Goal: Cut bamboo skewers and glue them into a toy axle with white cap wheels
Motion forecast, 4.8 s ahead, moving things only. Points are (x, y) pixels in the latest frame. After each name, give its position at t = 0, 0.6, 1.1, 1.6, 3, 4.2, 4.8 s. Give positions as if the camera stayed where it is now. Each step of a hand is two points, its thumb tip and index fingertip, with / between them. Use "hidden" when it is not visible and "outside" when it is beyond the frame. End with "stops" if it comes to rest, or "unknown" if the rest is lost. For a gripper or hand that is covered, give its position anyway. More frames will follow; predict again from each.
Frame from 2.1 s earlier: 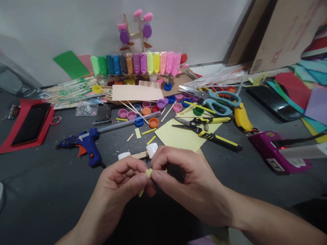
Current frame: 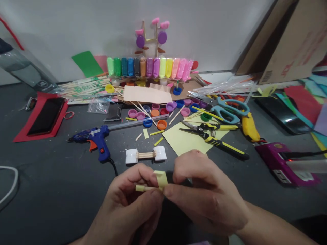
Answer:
short bamboo skewer with yellow paper strip ends: (152, 189) (148, 181) (148, 180) (148, 180) (148, 180) (147, 183) (152, 182)
left hand: (168, 181)/(156, 192) (166, 173)/(151, 186) (163, 174)/(150, 185) (161, 175)/(148, 186) (165, 173)/(151, 183) (154, 181)/(152, 183) (156, 180)/(158, 183)
right hand: (162, 184)/(169, 191) (165, 185)/(161, 183) (159, 187)/(162, 180) (165, 183)/(163, 190) (171, 187)/(167, 193) (162, 180)/(165, 179) (162, 177)/(165, 183)

